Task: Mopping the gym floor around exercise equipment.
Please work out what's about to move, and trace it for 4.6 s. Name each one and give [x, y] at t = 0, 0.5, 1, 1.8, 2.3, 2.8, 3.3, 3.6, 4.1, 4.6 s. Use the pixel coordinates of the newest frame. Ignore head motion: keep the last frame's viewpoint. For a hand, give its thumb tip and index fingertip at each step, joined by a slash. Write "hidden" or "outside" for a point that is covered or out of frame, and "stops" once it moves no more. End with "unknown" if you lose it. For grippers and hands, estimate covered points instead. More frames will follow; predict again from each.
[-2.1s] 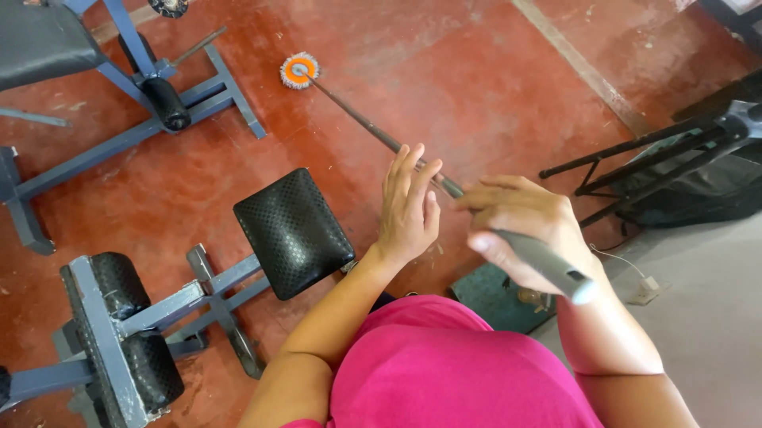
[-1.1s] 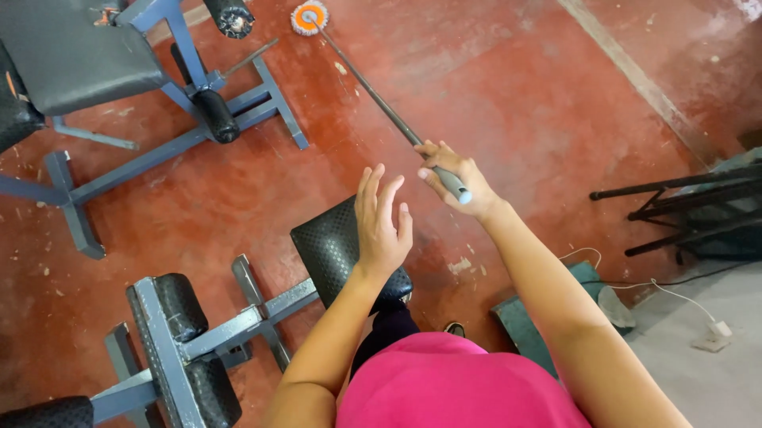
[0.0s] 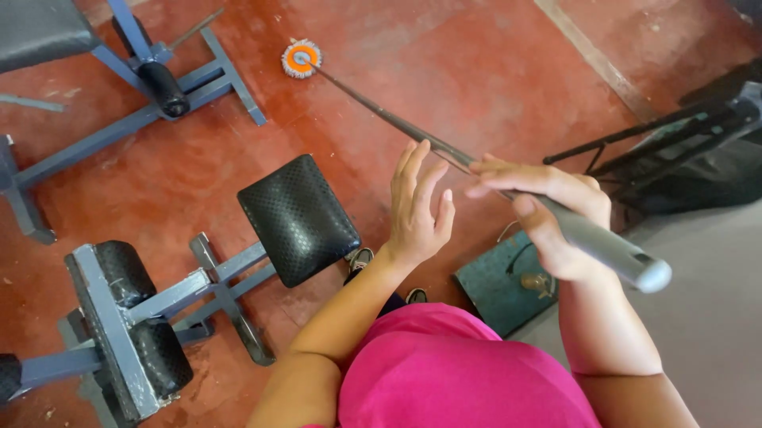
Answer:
spin mop with orange round head and metal handle: [388, 117] [265, 3] [314, 42] [350, 92] outside [344, 41] [441, 109] [414, 43] outside outside
left hand: [450, 192]/[444, 162] [322, 133]/[319, 107] [364, 153]/[366, 132] [408, 153]/[399, 136] [308, 135]/[301, 104] [388, 152]/[382, 119] [502, 169]/[499, 167] [488, 116]/[476, 112] outside [362, 40]/[351, 8]
right hand: [515, 200]/[491, 180] [312, 77]/[319, 78] [370, 112]/[381, 121] [394, 216]/[414, 235] [302, 42]/[307, 37] [391, 120]/[395, 117] [524, 277]/[522, 239] [573, 220]/[520, 173] outside outside

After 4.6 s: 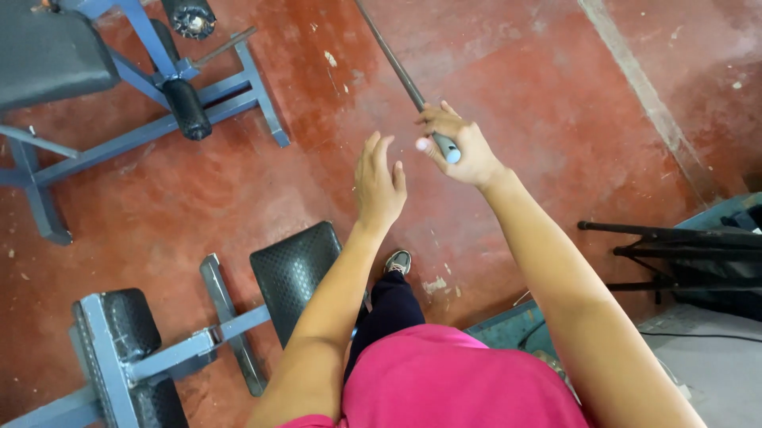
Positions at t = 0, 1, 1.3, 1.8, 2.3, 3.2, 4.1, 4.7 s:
spin mop with orange round head and metal handle: [388, 52] [518, 330] [450, 167] [389, 16] [452, 141] [507, 323] [426, 313] [506, 267]
left hand: [399, 165]/[391, 138] [578, 347]/[544, 357] [509, 204]/[484, 228] [426, 74]/[417, 80] [494, 180]/[476, 180] [525, 306]/[519, 298] [465, 310]/[458, 305] [534, 298]/[521, 293]
right hand: [417, 143]/[425, 140] outside [499, 310]/[503, 321] [402, 117]/[410, 118] [502, 278]/[508, 287] outside [495, 427]/outside outside

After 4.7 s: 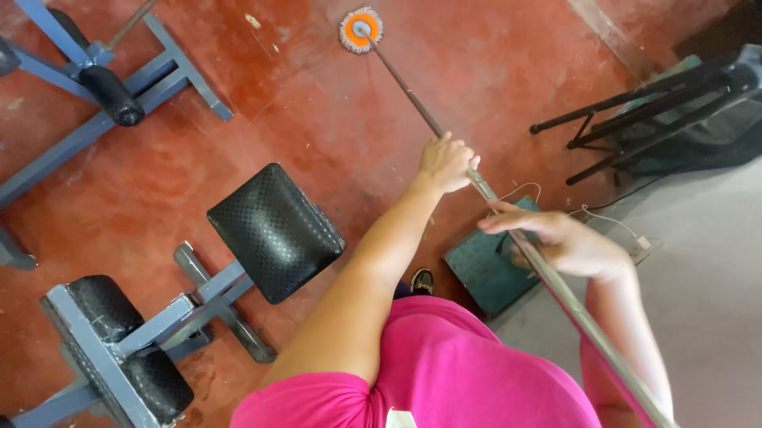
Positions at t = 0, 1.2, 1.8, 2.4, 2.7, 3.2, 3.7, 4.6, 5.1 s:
spin mop with orange round head and metal handle: [431, 122] [467, 168] [409, 219] [462, 207] [389, 242] [419, 234] [396, 215] [395, 253] [338, 317]
left hand: [475, 162]/[465, 164] [502, 205]/[495, 199] [455, 234]/[444, 230] [497, 235]/[489, 229] [429, 273]/[419, 261] [449, 288]/[448, 270] [427, 244]/[424, 237] [427, 283]/[432, 281] [422, 351]/[391, 350]
right hand: [516, 254]/[490, 233] [535, 270]/[509, 219] [497, 289]/[463, 252] [542, 321]/[506, 263] [471, 352]/[435, 298] [445, 382]/[436, 308] [383, 359]/[395, 350] [404, 398]/[400, 413] outside

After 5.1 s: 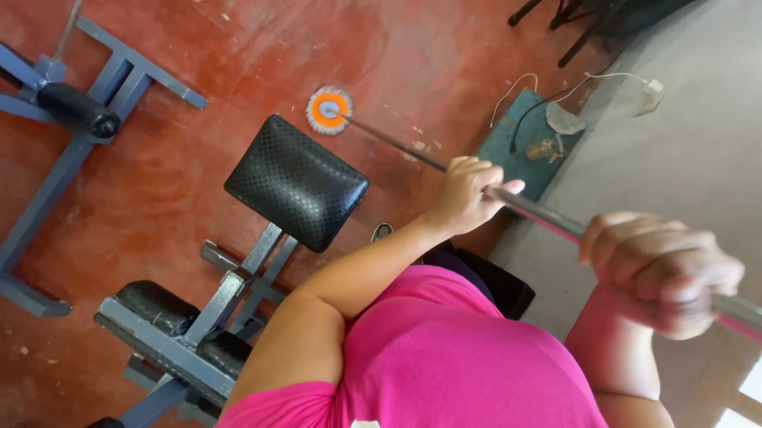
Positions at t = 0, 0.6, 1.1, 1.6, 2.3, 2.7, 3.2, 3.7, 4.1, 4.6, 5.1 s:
spin mop with orange round head and metal handle: [433, 162] [455, 102] [482, 129] [498, 166] [506, 176] [512, 172] [508, 151] [437, 127] [421, 58] outside outside
left hand: [517, 185]/[485, 197] [490, 139]/[475, 142] [523, 163]/[519, 173] [539, 212]/[524, 218] [551, 230]/[530, 231] [532, 225]/[544, 231] [534, 195]/[530, 198] [496, 151]/[479, 162] [438, 123]/[458, 64] [622, 37]/[636, 10] [598, 41]/outside
right hand: [669, 279]/[652, 310] [521, 187]/[516, 219] [599, 238]/[583, 271] [635, 332]/[610, 361] [600, 346]/[594, 373] [592, 323]/[585, 353] [587, 278]/[572, 307] [584, 235]/[578, 267] [445, 80]/[435, 86] [506, 21]/[507, 27] [546, 15]/[535, 11]

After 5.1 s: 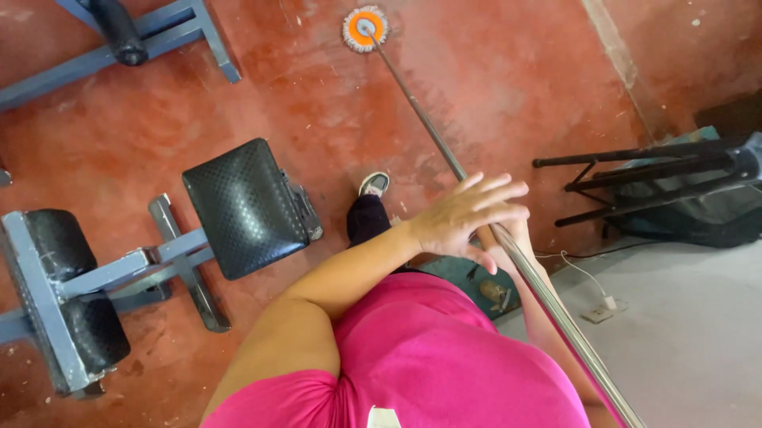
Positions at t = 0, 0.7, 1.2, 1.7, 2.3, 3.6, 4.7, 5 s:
spin mop with orange round head and metal handle: [438, 141] outside outside outside outside outside outside outside
left hand: [494, 276]/[526, 208] outside outside outside outside outside outside outside
right hand: [474, 222]/[470, 211] outside outside outside outside outside/[581, 20] outside outside

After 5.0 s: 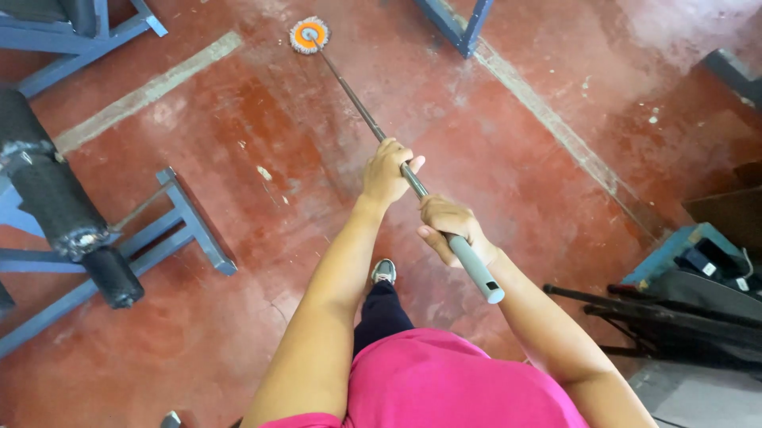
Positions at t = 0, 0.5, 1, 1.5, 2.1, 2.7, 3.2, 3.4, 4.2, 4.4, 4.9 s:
spin mop with orange round head and metal handle: [371, 124] [489, 324] [497, 321] [415, 106] [387, 37] [496, 243] [536, 276] [506, 208] [403, 4] [413, 24] [518, 229]
left hand: [420, 162]/[409, 168] [528, 325]/[506, 333] [538, 324]/[515, 339] [455, 145]/[444, 162] [424, 88]/[414, 95] [534, 266]/[519, 272] [560, 279]/[545, 286] [530, 227]/[517, 235] [431, 62]/[423, 74] [440, 86]/[431, 93] [537, 241]/[518, 248]
right hand: [417, 222]/[438, 244] outside outside [467, 217]/[483, 236] [421, 106]/[438, 127] [586, 419]/[600, 427] outside outside [434, 89]/[448, 102] [448, 115]/[463, 128] outside

